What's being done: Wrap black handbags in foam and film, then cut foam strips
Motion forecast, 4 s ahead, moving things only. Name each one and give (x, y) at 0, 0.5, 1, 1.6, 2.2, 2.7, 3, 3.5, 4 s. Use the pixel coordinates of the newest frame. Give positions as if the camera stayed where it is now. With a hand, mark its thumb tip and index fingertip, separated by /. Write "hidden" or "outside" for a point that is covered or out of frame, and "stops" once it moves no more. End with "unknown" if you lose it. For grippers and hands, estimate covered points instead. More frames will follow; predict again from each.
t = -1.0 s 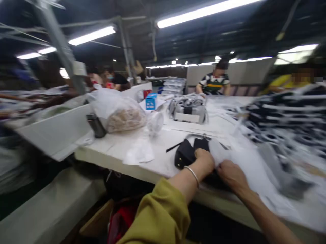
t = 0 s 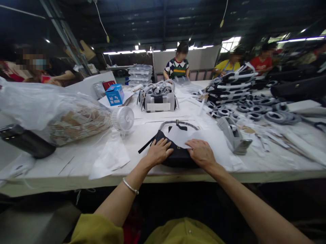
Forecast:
black handbag: (177, 150) (176, 146) (173, 146) (175, 145) (177, 145) stops
white foam sheet: (184, 138) (197, 138) (184, 141) (184, 140) (176, 142) stops
left hand: (172, 151)/(171, 146) (178, 157)/(175, 144) (178, 154)/(178, 155) (167, 154)/(173, 148) (165, 158)/(168, 158) (163, 157)/(164, 160) (162, 158)/(164, 160) (155, 152)/(159, 150) (166, 152)/(169, 147)
right hand: (189, 148)/(185, 145) (190, 143)/(187, 141) (190, 153)/(182, 146) (186, 144)/(181, 141) (163, 152)/(164, 147) (168, 149)/(169, 152) (169, 151)/(167, 146) (172, 154)/(168, 147) (171, 152)/(168, 146)

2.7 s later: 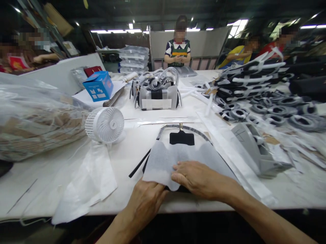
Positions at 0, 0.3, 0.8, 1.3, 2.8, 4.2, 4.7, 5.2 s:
left hand: (165, 188)/(166, 192) (164, 188)/(166, 192) (154, 187)/(160, 185) (169, 178)/(173, 167) (188, 167)/(188, 161) (186, 172)/(188, 172) (183, 170)/(184, 171) (185, 174)/(187, 174)
right hand: (172, 177)/(173, 177) (172, 175)/(169, 165) (177, 179)/(170, 166) (176, 177)/(171, 163) (196, 167)/(194, 155) (189, 167)/(188, 172) (188, 169)/(183, 167) (189, 170)/(182, 164)

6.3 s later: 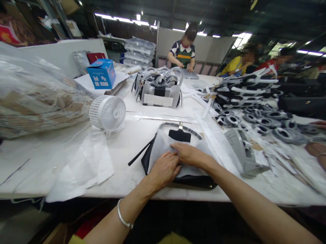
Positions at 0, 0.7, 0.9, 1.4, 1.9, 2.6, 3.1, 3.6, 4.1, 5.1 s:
white foam sheet: (178, 155) (177, 154) (178, 154) (182, 155) (179, 159) (182, 161) (182, 160) (177, 156) (180, 158) (181, 157)
left hand: (180, 167)/(183, 160) (178, 164)/(182, 158) (179, 165)/(184, 160) (180, 166)/(184, 160) (181, 164)/(184, 159) (181, 160)/(180, 165) (181, 161)/(179, 165) (182, 159)/(177, 164) (180, 157)/(181, 164) (178, 166)/(180, 163)
right hand: (179, 153)/(171, 145) (185, 165)/(181, 154) (188, 155)/(183, 148) (179, 126)/(181, 124) (188, 154)/(186, 153) (188, 155)/(187, 156) (182, 155)/(184, 161) (183, 155)/(182, 157) (183, 156)/(185, 161) unknown

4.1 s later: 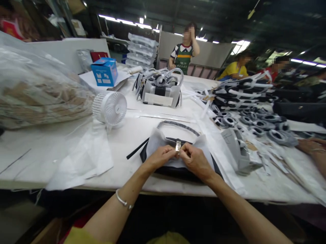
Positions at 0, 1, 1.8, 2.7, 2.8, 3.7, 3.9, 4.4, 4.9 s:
left hand: (178, 151)/(179, 158) (175, 160)/(178, 157) (177, 149)/(175, 158) (177, 146)/(175, 156) (176, 147)/(175, 156) (174, 150)/(173, 158) (176, 150)/(177, 157) (177, 156)/(176, 156) (175, 154)/(175, 157)

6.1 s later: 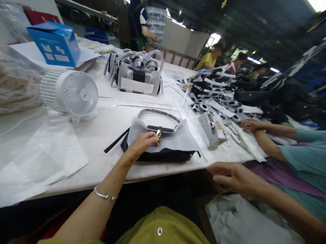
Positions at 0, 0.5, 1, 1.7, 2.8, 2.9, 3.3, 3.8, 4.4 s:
white foam sheet: (163, 140) (159, 140) (158, 141) (158, 144) (162, 138) (162, 139) (162, 142) stops
left hand: (158, 139)/(158, 144) (158, 140)/(158, 144) (157, 146)/(161, 145) (163, 160)/(163, 151) (157, 143)/(158, 135) (160, 138)/(158, 134) (161, 139)/(157, 133) (163, 141)/(157, 132) (163, 142)/(156, 133)
right hand: (214, 179)/(208, 171) (163, 139)/(159, 138) (165, 135)/(161, 136) (165, 148)/(160, 150) (161, 148)/(158, 145) (160, 148)/(159, 140) (158, 143)/(158, 134) (164, 143)/(167, 133) (155, 129)/(157, 131)

